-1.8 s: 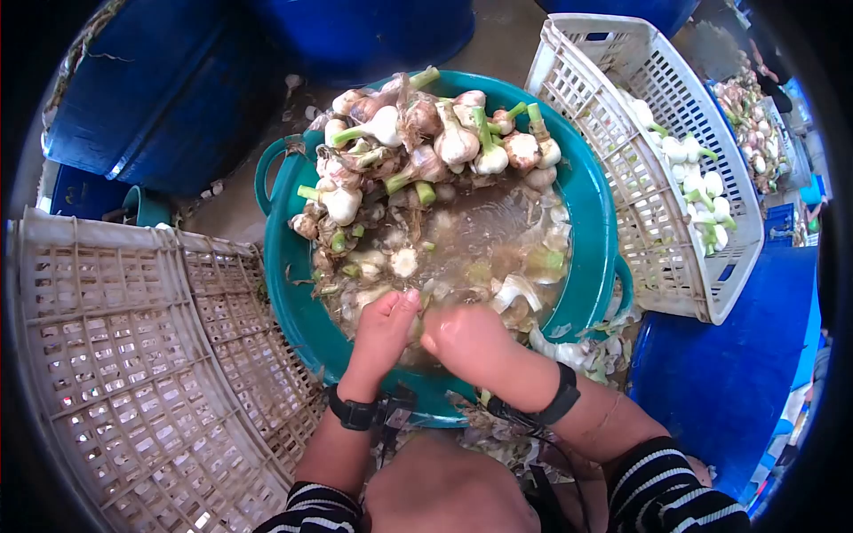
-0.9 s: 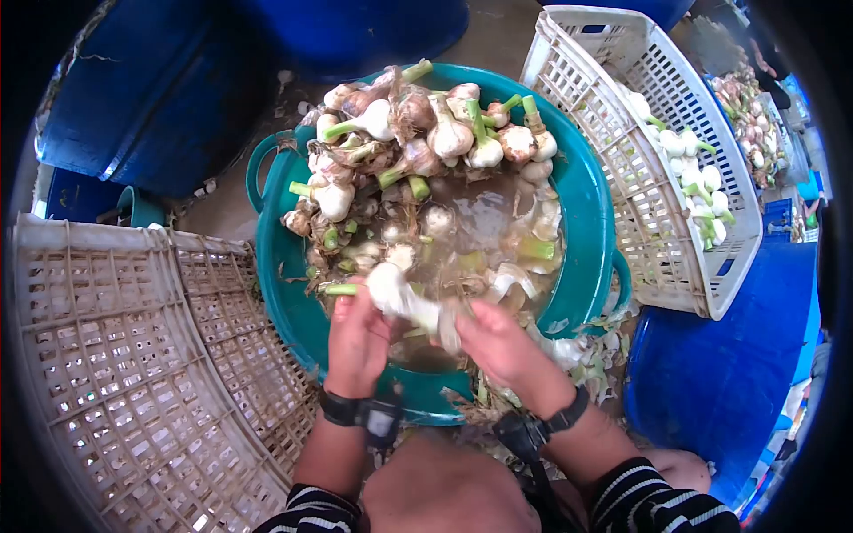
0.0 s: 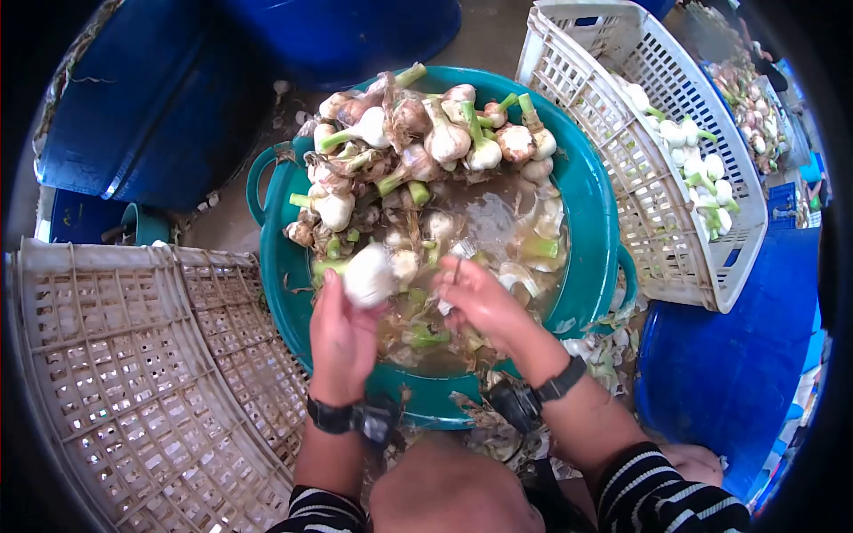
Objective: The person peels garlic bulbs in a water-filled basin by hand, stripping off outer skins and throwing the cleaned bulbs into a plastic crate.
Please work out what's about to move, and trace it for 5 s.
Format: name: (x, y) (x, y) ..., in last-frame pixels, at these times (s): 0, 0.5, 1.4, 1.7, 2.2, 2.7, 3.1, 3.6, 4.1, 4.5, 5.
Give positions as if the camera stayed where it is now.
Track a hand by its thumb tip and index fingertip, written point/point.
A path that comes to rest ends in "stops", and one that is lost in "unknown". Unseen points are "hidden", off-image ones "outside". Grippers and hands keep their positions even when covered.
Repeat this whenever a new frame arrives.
garlic bulb with green stem: (440, 227) (387, 289) (412, 320) (415, 292) (390, 310) hidden hidden hidden hidden hidden hidden
garlic bulb with green stem: (404, 263) (404, 263) (404, 263) (404, 263) (404, 263) (392, 273) (380, 325) (401, 320) (378, 293) (374, 307) (452, 288)
left hand: (320, 271)/(352, 256) (368, 265)/(382, 261) (418, 322)/(416, 276) (397, 304)/(393, 280) (350, 283)/(379, 284) (355, 290)/(358, 282) (350, 287)/(374, 298) (395, 302)/(407, 281) (366, 293)/(367, 275) (344, 292)/(372, 291) (339, 298)/(371, 295)
right hand: (435, 284)/(426, 278) (405, 304)/(411, 306) (432, 301)/(430, 315) (450, 288)/(430, 291) (467, 298)/(466, 283) (394, 284)/(396, 256) (406, 337)/(406, 325) (413, 322)/(414, 332) (450, 307)/(429, 312) (432, 322)/(452, 297) (485, 254)/(445, 267)

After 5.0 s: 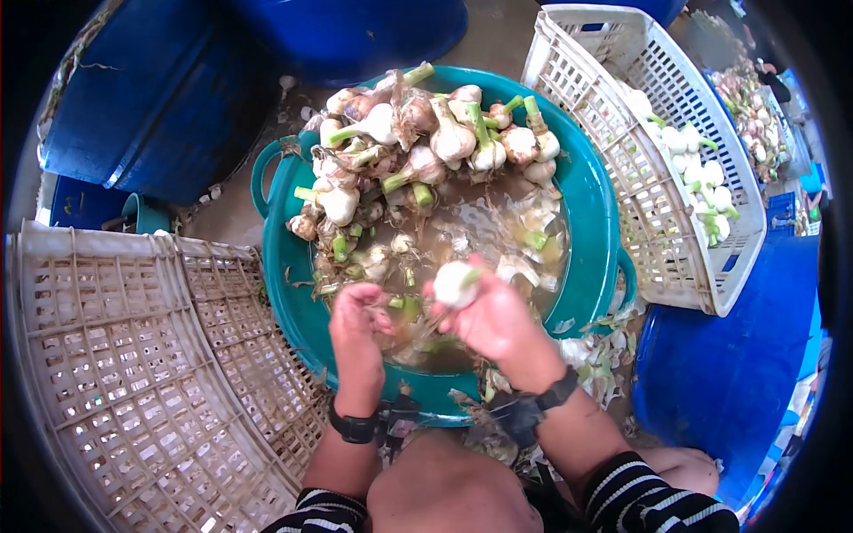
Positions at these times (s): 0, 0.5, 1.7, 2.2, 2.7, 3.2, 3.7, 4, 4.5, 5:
small garlic bulb with green stem: (375, 260) (387, 252) (410, 318) (363, 292) (401, 316) (402, 320) (458, 303) hidden hidden hidden
small garlic bulb with green stem: hidden hidden hidden hidden hidden hidden hidden (362, 301) (370, 328) (384, 324)
left hand: (343, 290)/(375, 289) (342, 284)/(348, 280) (419, 330)/(419, 299) (340, 293)/(359, 286) (382, 301)/(382, 295) (379, 300)/(385, 294) (370, 293)/(390, 291) (322, 317)/(321, 288) (353, 297)/(373, 307) (401, 324)/(391, 286)
right hand: (489, 251)/(450, 263) (392, 240)/(406, 243) (429, 292)/(427, 298) (483, 316)/(471, 305) (413, 299)/(412, 291) (416, 305)/(418, 303) (478, 261)/(457, 270) (410, 264)/(402, 271) (381, 341)/(395, 343) (402, 307)/(411, 319)

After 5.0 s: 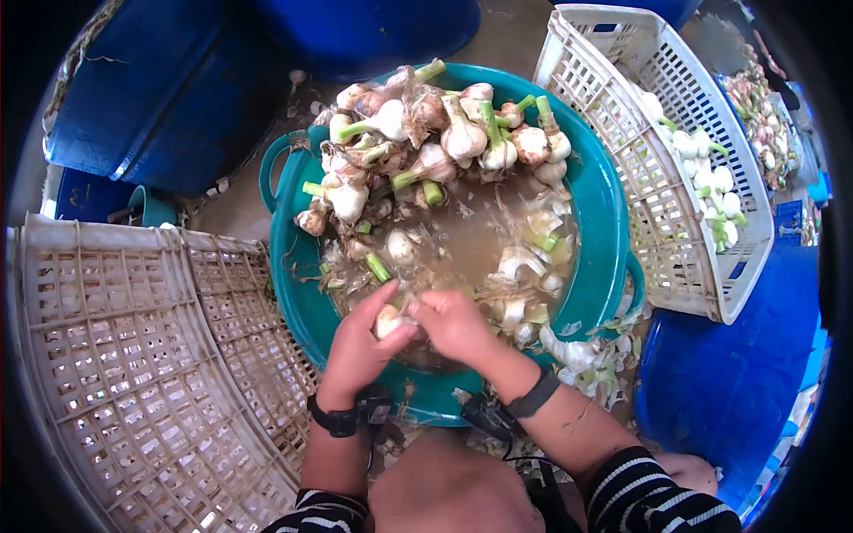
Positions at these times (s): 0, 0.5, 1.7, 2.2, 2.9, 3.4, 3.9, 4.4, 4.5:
small garlic bulb with green stem: (391, 322) (413, 311) hidden hidden hidden hidden hidden hidden hidden
garlic bulb with green stem: (403, 245) (403, 245) (454, 263) (501, 300) (477, 310) (414, 271) (450, 290) (698, 158) (725, 141)
left hand: (408, 322)/(398, 284) (417, 336)/(425, 310) (433, 246)/(436, 253) (409, 261)/(425, 272) (458, 322)/(462, 279) (368, 262)/(393, 259) (387, 271)/(412, 271) (362, 229)/(367, 238) (379, 233)/(383, 242)
right hand: (410, 305)/(418, 318) (429, 296)/(423, 310) (502, 259)/(485, 270) (454, 308)/(463, 318) (475, 281)/(463, 290) (640, 303)/(610, 286) (478, 290)/(474, 307) (604, 224)/(574, 197) (522, 260)/(518, 246)

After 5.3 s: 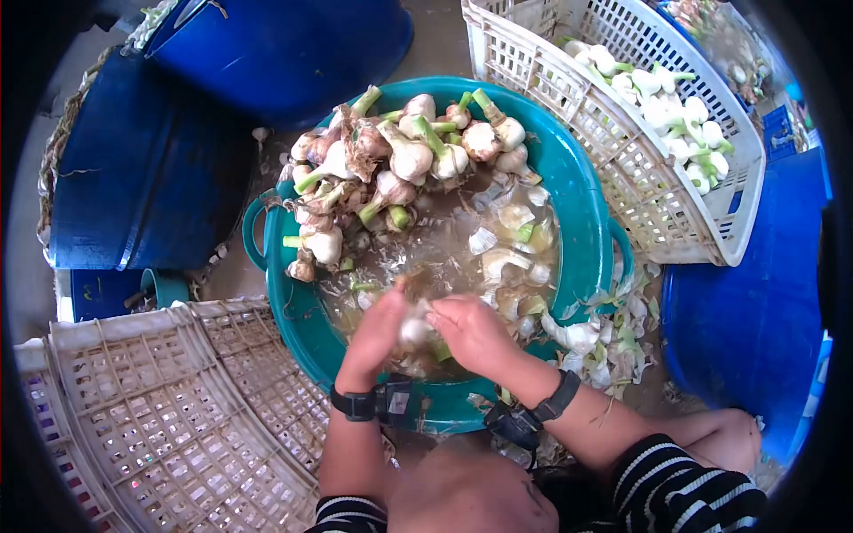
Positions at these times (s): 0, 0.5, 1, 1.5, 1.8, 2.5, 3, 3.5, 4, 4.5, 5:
garlic bulb with thick green stem: (414, 326) (390, 289) (390, 321) (441, 325) (666, 108) hidden hidden hidden hidden hidden hidden
garlic bulb with green stem: hidden hidden (376, 287) (376, 287) (376, 287) (415, 307) (411, 315) (422, 310) (373, 315) (384, 337) (547, 247)
left hand: (404, 297)/(415, 286) (370, 294)/(386, 284) (356, 299)/(391, 295) (366, 303)/(397, 304) (333, 280)/(325, 277) (398, 299)/(397, 290) (403, 304)/(412, 289) (405, 317)/(410, 302) (332, 296)/(366, 294) (355, 303)/(378, 311) (340, 249)/(318, 241)
right hand: (435, 306)/(432, 311) (488, 303)/(468, 293) (493, 298)/(498, 275) (479, 271)/(453, 286) (607, 183)/(555, 173) (434, 314)/(440, 319) (433, 311)/(431, 319) (457, 295)/(440, 298) (528, 285)/(508, 262) (454, 309)/(448, 321) (568, 202)/(509, 212)

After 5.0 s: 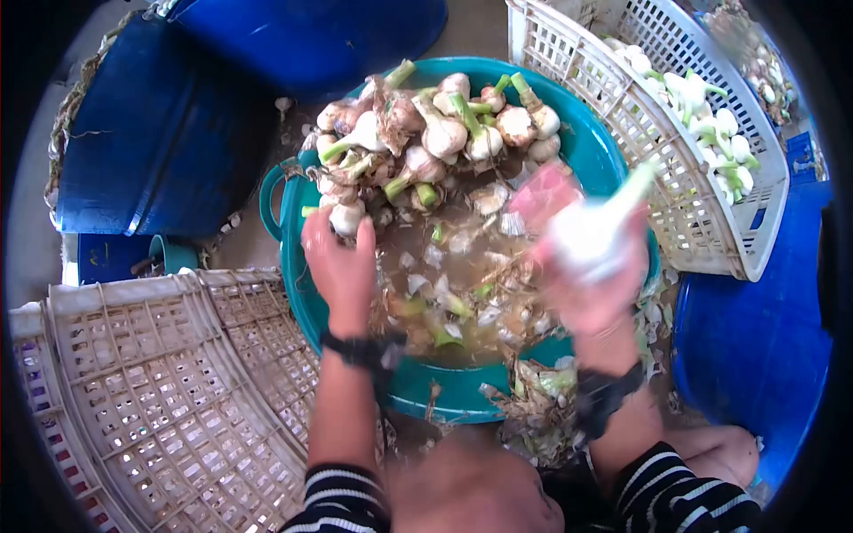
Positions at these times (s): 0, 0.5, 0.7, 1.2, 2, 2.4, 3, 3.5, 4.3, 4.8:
large white garlic bulb: (346, 217) (408, 317) (428, 313) (457, 303) (388, 299) (478, 298) hidden hidden hidden hidden
tan garlic bulb with green stem: hidden hidden hidden (418, 264) (418, 264) (418, 264) (433, 286) (440, 311) (477, 289) (423, 286)
left hand: (364, 222)/(341, 212) (389, 293)/(414, 286) (407, 289)/(437, 286) (444, 323)/(459, 290) (369, 288)/(390, 282) (358, 266)/(396, 271) (444, 291)/(433, 260) (425, 281)/(443, 288) (454, 320)/(469, 293) (417, 298)/(404, 279)
right hand: (611, 194)/(553, 196) (444, 335)/(451, 329) (459, 313)/(458, 322) (481, 280)/(465, 293) (510, 296)/(503, 284) (496, 259)/(462, 282) (452, 291)/(463, 295) (448, 314)/(461, 318) (486, 273)/(470, 280) (475, 337)/(479, 340)

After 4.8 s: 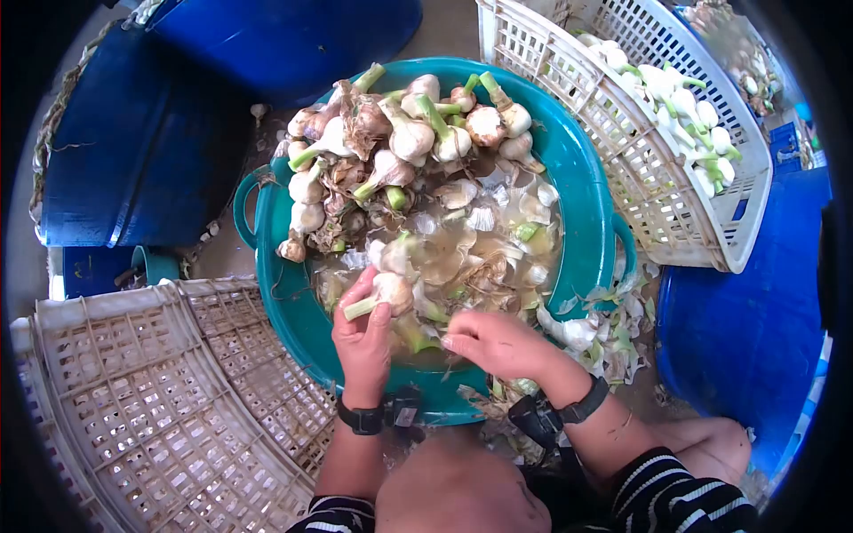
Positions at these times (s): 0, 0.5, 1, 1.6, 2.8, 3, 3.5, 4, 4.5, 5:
tan garlic bulb with green stem: (391, 290) (411, 318) (411, 350) outside hidden outside outside hidden hidden hidden
small brownish garlic bulb: (292, 249) (292, 249) (292, 249) hidden hidden hidden hidden hidden hidden (311, 221)
left hand: (387, 302)/(373, 284) (405, 323)/(397, 307) (388, 318)/(386, 307) (282, 510)/(279, 473) unknown
right hand: (447, 339)/(452, 342) (425, 330)/(417, 315) (442, 359)/(447, 352) outside unknown

